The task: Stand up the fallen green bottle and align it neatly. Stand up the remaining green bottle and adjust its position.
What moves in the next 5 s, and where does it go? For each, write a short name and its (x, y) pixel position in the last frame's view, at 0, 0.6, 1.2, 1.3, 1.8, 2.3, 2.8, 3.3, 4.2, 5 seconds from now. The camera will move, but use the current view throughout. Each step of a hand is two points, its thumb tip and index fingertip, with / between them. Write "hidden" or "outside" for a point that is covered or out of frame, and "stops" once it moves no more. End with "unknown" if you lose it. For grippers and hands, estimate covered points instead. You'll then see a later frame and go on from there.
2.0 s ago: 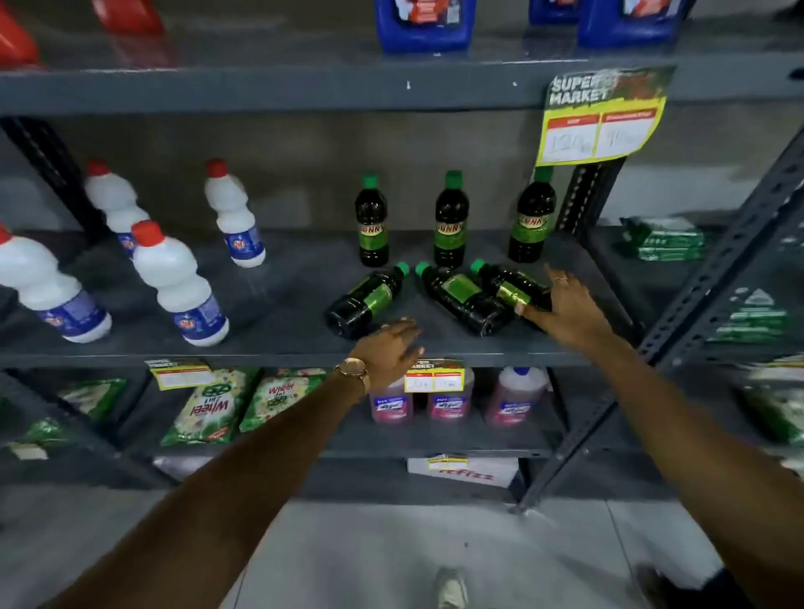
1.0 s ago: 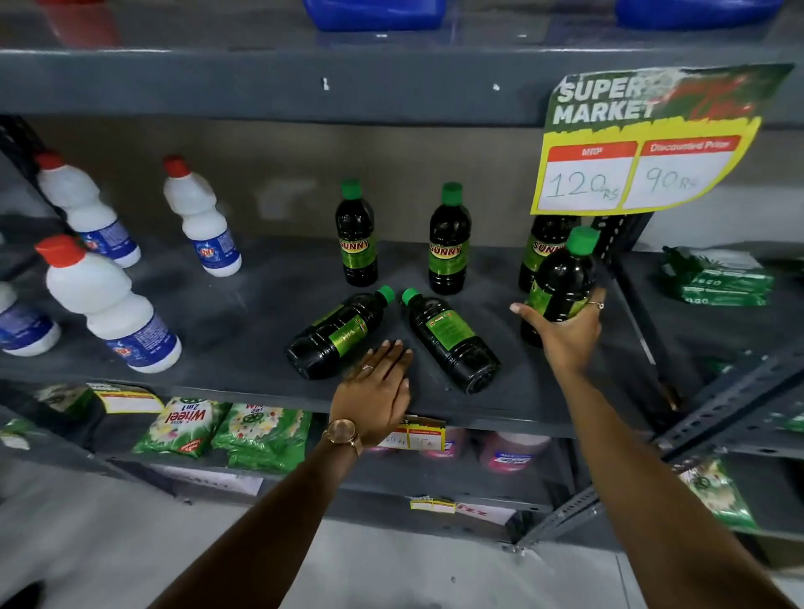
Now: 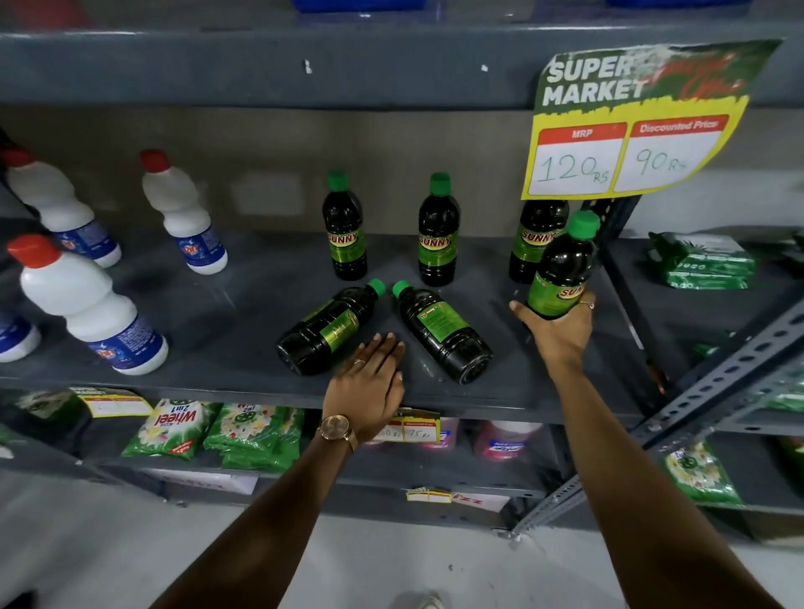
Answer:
dark Sunny bottle with green cap: (562, 270) (559, 276) (575, 341) (576, 341) (579, 346) stops
dark Sunny bottle with green cap: (442, 331) (442, 331) (442, 331) (442, 331) (442, 331) (442, 331) (456, 289) (461, 283) (449, 302) (452, 343)
left hand: (398, 373)/(398, 346) (398, 374)/(398, 348) (398, 374)/(396, 346) (398, 375)/(396, 347) (399, 374)/(398, 348) (268, 333)/(280, 310) (275, 342)/(279, 314) (271, 340)/(280, 311) (275, 340)/(281, 311) (279, 338)/(281, 311)
right hand: (513, 303)/(565, 288) (520, 319)/(556, 299) (533, 399)/(568, 359) (537, 401)/(568, 359) (540, 411)/(574, 366) (402, 349)/(464, 306) (405, 309)/(458, 284) (412, 315)/(463, 299) (400, 342)/(445, 319) (405, 398)/(463, 364)

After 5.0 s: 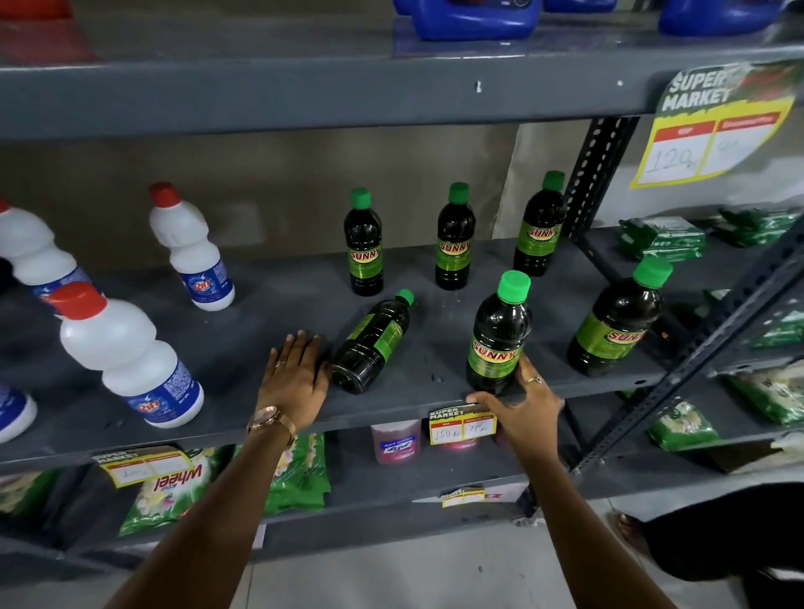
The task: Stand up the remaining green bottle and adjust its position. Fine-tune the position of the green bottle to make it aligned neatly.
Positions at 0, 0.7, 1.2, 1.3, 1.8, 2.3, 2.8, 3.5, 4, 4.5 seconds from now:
dark Sunny bottle with green cap: (372, 342) (369, 342) (378, 298) (378, 291) (383, 294) (381, 296) (378, 298) (378, 353) (375, 351) (372, 350)
left hand: (324, 361)/(315, 335) (310, 365)/(294, 334) (309, 364)/(296, 331) (309, 364)/(297, 331) (308, 365)/(299, 333) (309, 366)/(301, 335) (308, 366)/(299, 336) (310, 364)/(299, 335) (300, 364)/(286, 344) (483, 429)/(444, 382)
right hand: (469, 395)/(510, 355) (340, 324)/(371, 339) (343, 327)/(389, 297) (342, 323)/(386, 288) (346, 337)/(387, 305) (347, 339)/(394, 306) (359, 352)/(385, 316) (372, 419)/(389, 372) (373, 431)/(401, 363) (481, 404)/(499, 346)

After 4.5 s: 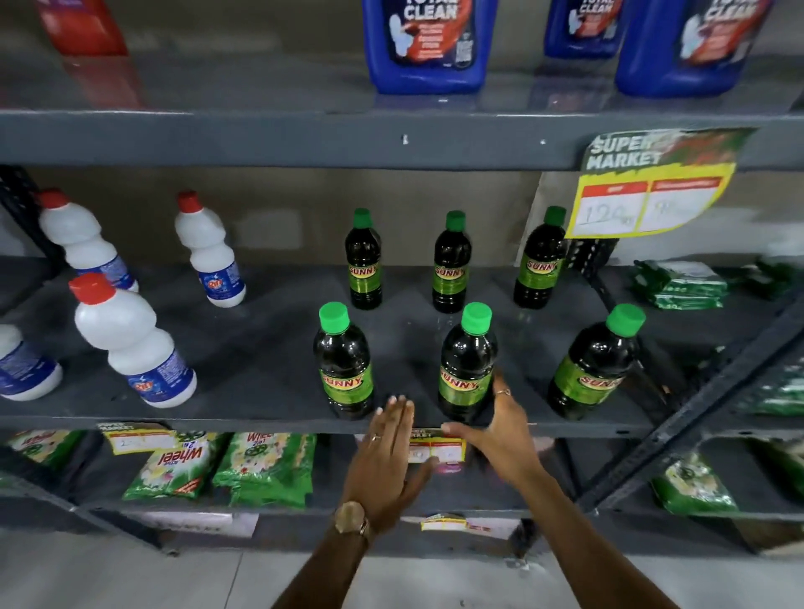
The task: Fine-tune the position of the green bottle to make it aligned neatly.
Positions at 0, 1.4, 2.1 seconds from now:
left hand: (439, 455)/(413, 402) (468, 436)/(427, 378) (465, 432)/(426, 381)
right hand: (441, 430)/(470, 375) (548, 433)/(554, 418) (555, 426)/(577, 401)

